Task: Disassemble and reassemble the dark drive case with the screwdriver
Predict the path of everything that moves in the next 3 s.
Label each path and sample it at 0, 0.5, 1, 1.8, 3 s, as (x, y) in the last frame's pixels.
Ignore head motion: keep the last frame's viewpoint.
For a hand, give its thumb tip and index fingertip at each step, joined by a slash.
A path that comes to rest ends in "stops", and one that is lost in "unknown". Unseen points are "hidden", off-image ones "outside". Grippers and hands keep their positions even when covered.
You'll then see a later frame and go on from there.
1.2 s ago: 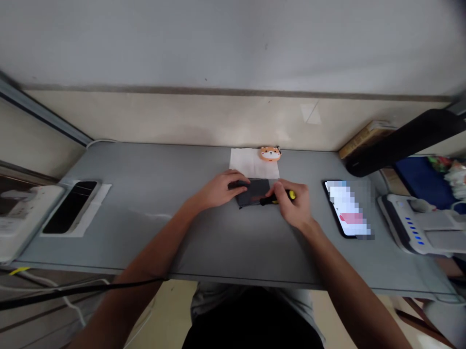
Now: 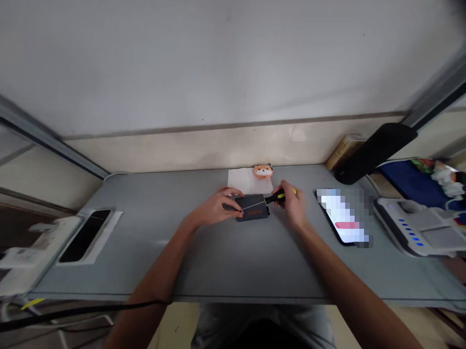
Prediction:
dark drive case: (251, 207) (251, 207) (251, 207) (245, 219) (254, 229)
black and yellow screwdriver: (272, 198) (280, 193) (291, 187) (283, 197) (278, 193)
left hand: (242, 216)/(242, 218) (238, 195)/(238, 199) (235, 187)/(235, 192) (240, 206)/(249, 200) (253, 215)/(250, 216)
right hand: (279, 177)/(273, 194) (291, 174)/(281, 189) (303, 170)/(292, 184) (290, 182)/(284, 198) (285, 181)/(280, 193)

